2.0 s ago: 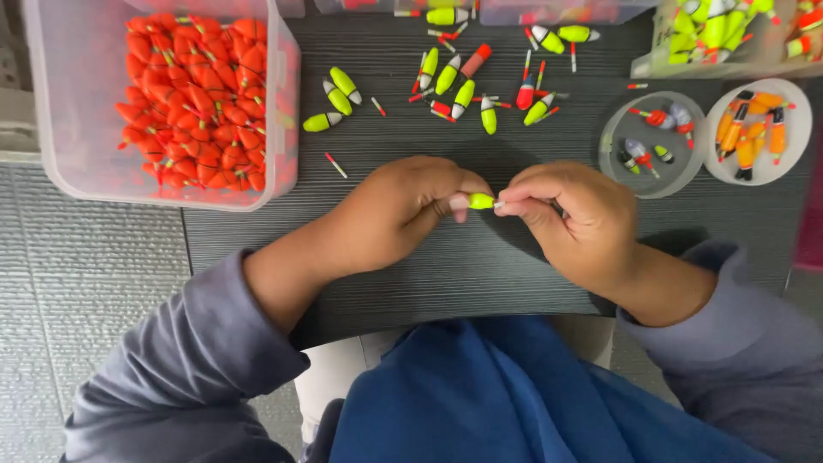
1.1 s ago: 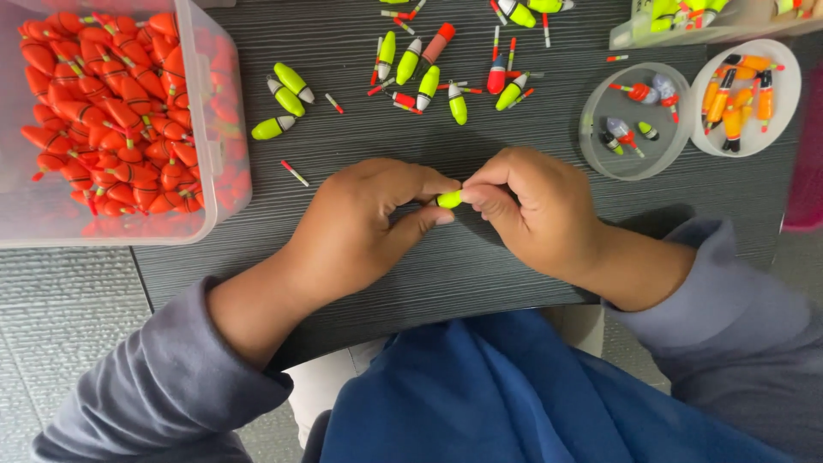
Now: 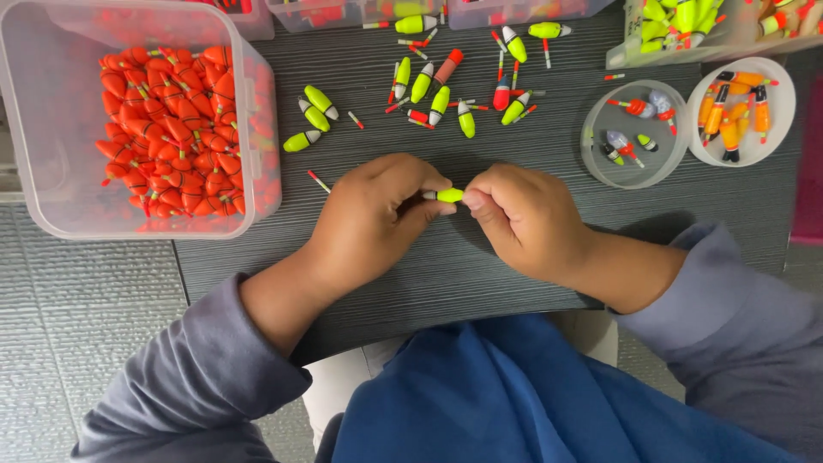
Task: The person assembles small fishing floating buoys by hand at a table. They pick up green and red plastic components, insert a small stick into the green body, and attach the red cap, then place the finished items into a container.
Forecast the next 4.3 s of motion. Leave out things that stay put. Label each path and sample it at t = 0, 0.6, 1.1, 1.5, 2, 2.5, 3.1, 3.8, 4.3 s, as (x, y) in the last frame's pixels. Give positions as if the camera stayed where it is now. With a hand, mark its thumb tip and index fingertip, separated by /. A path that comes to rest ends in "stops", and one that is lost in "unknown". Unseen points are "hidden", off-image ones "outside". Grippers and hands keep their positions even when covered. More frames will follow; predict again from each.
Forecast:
neon green float body with white tip: (446, 195) (490, 151) hidden hidden hidden hidden hidden hidden hidden
neon green float body with white tip: (465, 120) (465, 120) (465, 120) (465, 120) (465, 120) (474, 133) (484, 150) (487, 169) (483, 178)
thin red-tipped stick: hidden hidden hidden hidden hidden (504, 113) (507, 152) (504, 164) hidden
left hand: (449, 201)/(447, 189) (463, 212)/(450, 152) (418, 176)/(422, 166) (411, 173)/(418, 167) (411, 167)/(413, 166) (437, 125)/(457, 117) (457, 140)/(471, 139) (473, 176)/(488, 171) (484, 189)/(483, 167)
right hand: (469, 190)/(473, 209) (506, 164)/(508, 147) (532, 107)/(542, 101) (531, 67)/(512, 62) (521, 79)/(534, 85) (516, 108)/(514, 106) (516, 150)/(521, 150) (516, 163)/(509, 159) (503, 168)/(512, 171)

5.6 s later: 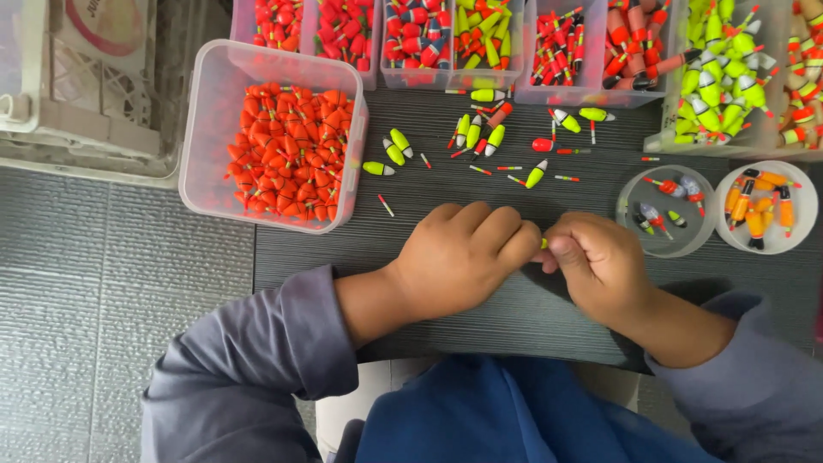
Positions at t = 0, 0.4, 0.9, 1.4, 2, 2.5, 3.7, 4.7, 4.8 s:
neon green float body with white tip: (543, 243) (541, 240) (538, 227) (774, 68) hidden hidden hidden hidden hidden
neon green float body with white tip: (463, 130) (463, 130) (463, 130) (463, 130) (463, 130) hidden hidden (513, 187) (513, 187)
thin red-tipped stick: hidden hidden hidden hidden hidden hidden (562, 178) (528, 205) (529, 204)
left hand: (532, 248)/(522, 233) (524, 242)/(526, 237) (526, 226)/(515, 205) (461, 170)/(459, 159) (541, 342)/(538, 352) (538, 363)/(534, 366) (462, 151)/(478, 144) (506, 171)/(519, 168) (506, 172)/(518, 169)
right hand: (554, 233)/(547, 261) (553, 227)/(542, 258) (552, 224)/(541, 217) (782, 82)/(788, 76) (540, 161)/(539, 148) (467, 141)/(471, 143) (569, 196)/(570, 174) (536, 208)/(539, 204) (537, 207)/(538, 204)

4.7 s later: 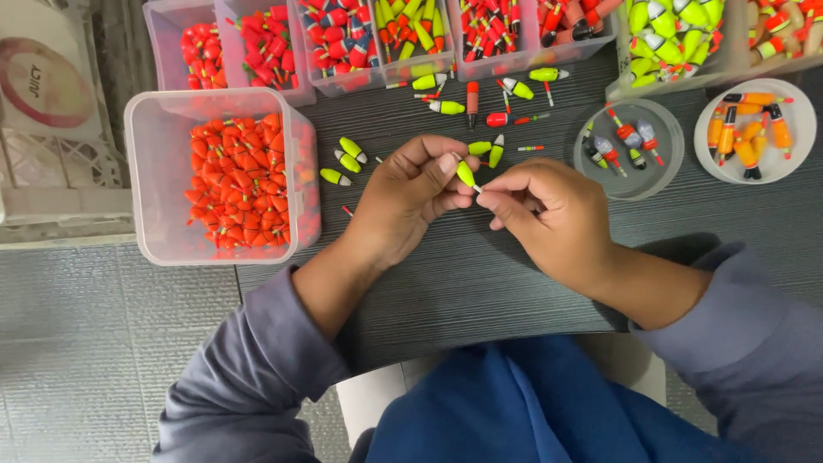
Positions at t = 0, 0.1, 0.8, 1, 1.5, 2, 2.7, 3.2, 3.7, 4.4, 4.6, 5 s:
neon green float body with white tip: (464, 172) (465, 172) (471, 176) (463, 167) (471, 166) (469, 171) (670, 50) hidden hidden hidden hidden hidden
neon green float body with white tip: (478, 148) (478, 148) (478, 148) (478, 148) (478, 148) (478, 148) (478, 148) (478, 148) (463, 158) (381, 128) (400, 134) (429, 148)
thin red-tipped stick: (478, 189) (479, 189) (487, 187) (489, 187) (493, 174) (490, 180) (712, 73) hidden hidden hidden hidden hidden
thin red-tipped stick: (437, 171) (437, 171) (437, 171) (437, 171) (437, 171) (437, 171) (437, 171) (437, 171) (437, 171) (437, 171) (431, 180) (472, 139)
left hand: (452, 159)/(467, 151) (452, 159)/(467, 152) (462, 167)/(465, 157) (445, 157)/(453, 149) (457, 165)/(462, 150) (461, 174)/(455, 145) (449, 171)/(451, 150) (409, 175)/(424, 151) (450, 172)/(443, 144) (375, 142)/(371, 123) (397, 148)/(380, 126) (404, 156)/(426, 140)
right hand: (488, 191)/(490, 186) (487, 190)/(488, 187) (487, 187)/(489, 189) (484, 192)/(491, 176) (501, 173)/(495, 195) (505, 175)/(494, 185) (683, 66)/(706, 55) (678, 68)/(703, 50) (474, 161)/(469, 145) (446, 177)/(449, 167) (437, 174)/(441, 171) (481, 139)/(478, 125)

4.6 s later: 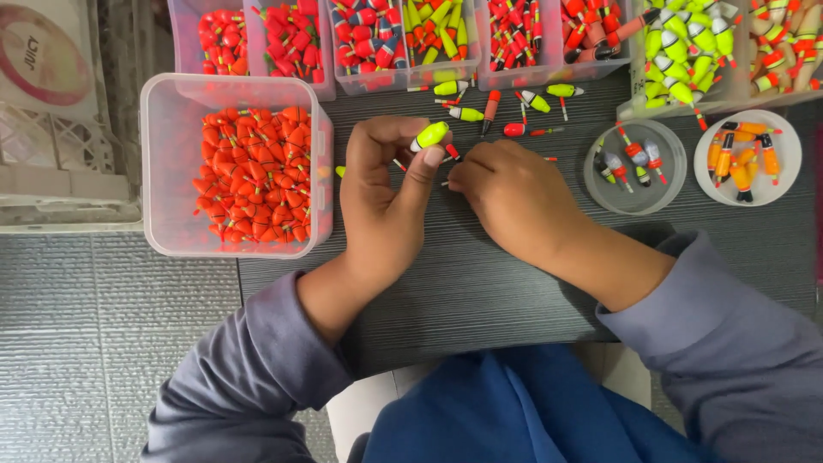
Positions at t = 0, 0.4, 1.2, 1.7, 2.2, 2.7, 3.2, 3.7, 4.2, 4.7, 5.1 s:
neon green float body with white tip: (430, 135) (460, 151) (482, 181) (478, 181) (479, 175) (486, 255) hidden hidden hidden (471, 211) (482, 222)
thin red-tipped stick: (447, 184) (501, 145) (499, 183) hidden hidden hidden hidden hidden hidden hidden hidden
thin red-tipped stick: (419, 89) (419, 89) (419, 89) (419, 89) (419, 89) (419, 89) (419, 89) (422, 119) (413, 140) (505, 222) (501, 229)
left hand: (432, 148)/(418, 125) (445, 155)/(464, 141) (466, 175)/(478, 179) (481, 188)/(477, 177) (476, 187)/(476, 173) (486, 253)/(497, 247) (529, 365)/(560, 375) (527, 371)/(554, 380) (507, 349)/(548, 355) (427, 222)/(471, 208) (437, 230)/(482, 220)
right hand: (456, 178)/(460, 175) (513, 145)/(514, 131) (509, 179)/(513, 185) (504, 165)/(506, 176) (502, 154)/(501, 168) (466, 148)/(448, 125) (445, 119)/(423, 83) (434, 120)/(432, 115) (419, 144)/(428, 147) (513, 226)/(520, 211) (517, 236)/(571, 222)

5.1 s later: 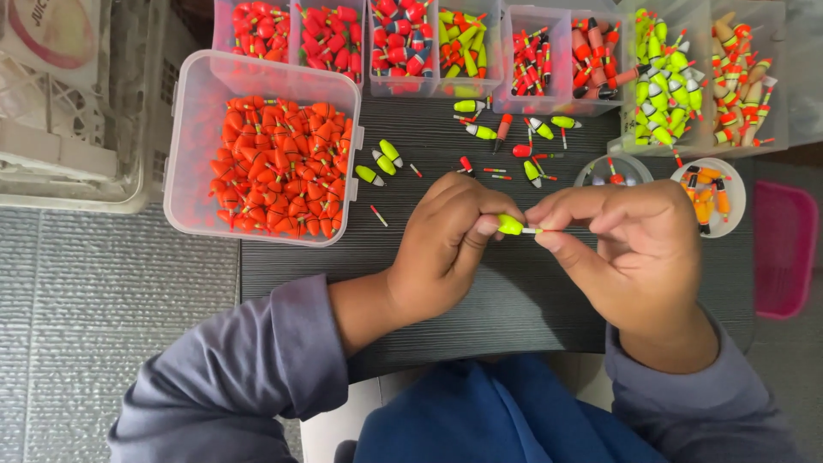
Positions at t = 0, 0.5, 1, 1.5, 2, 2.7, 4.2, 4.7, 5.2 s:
neon green float body with white tip: (509, 225) (507, 219) (499, 195) (633, 113) hidden hidden hidden hidden hidden
neon green float body with white tip: (564, 122) (564, 122) (564, 122) (564, 122) (564, 122) (564, 122) (492, 207) (500, 211) (503, 216)
thin red-tipped stick: (564, 139) (564, 139) (564, 139) (564, 139) (564, 139) hidden (536, 188) (548, 203) (538, 206)
left hand: (489, 222)/(518, 220) (493, 216)/(513, 221) (498, 198)/(501, 189) (499, 191)/(467, 126) (497, 191)/(484, 139) (471, 193)/(460, 146) (514, 212)/(515, 194) (524, 213)/(521, 191) (524, 219)/(518, 199)
right hand: (547, 238)/(605, 224) (527, 223)/(538, 216) (521, 189)/(514, 193) (669, 116)/(671, 115) (585, 139)/(589, 138) (579, 144)/(583, 138) (540, 195)/(547, 166) (542, 206)/(547, 192) (545, 201)/(537, 195)

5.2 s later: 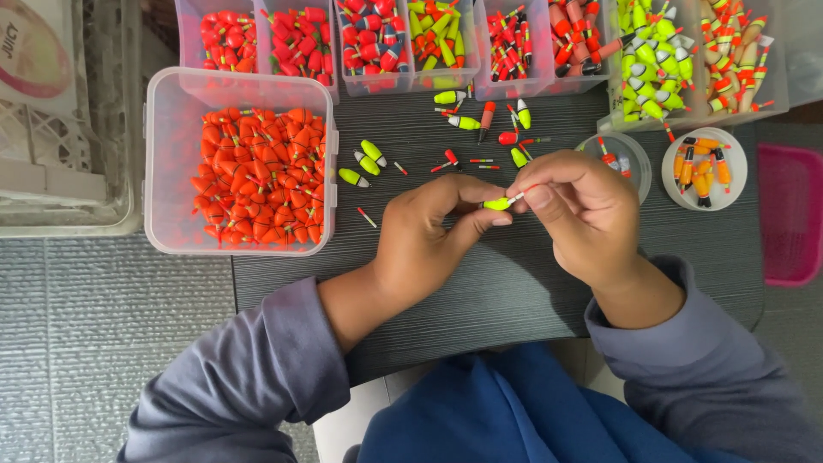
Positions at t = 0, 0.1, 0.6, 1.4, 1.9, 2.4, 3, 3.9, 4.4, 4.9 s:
neon green float body with white tip: (496, 205) (496, 203) (496, 198) (519, 212) (522, 232) (494, 231) (518, 190) hidden hidden hidden
left hand: (509, 210)/(501, 189) (509, 211)/(501, 190) (503, 205)/(496, 190) (498, 220)/(513, 217) (500, 236)/(504, 247) (501, 223)/(514, 236) (523, 230)/(538, 245) (536, 376)/(533, 373) (532, 405)/(530, 401) (530, 405)/(533, 403)
right hand: (528, 189)/(520, 184) (527, 187)/(520, 184) (519, 183)/(513, 186) (523, 209)/(522, 206) (520, 230)/(525, 239) (514, 218)/(501, 222) (563, 182)/(560, 176) (545, 148)/(542, 155) (371, 214)/(381, 211) (393, 210)/(402, 209)

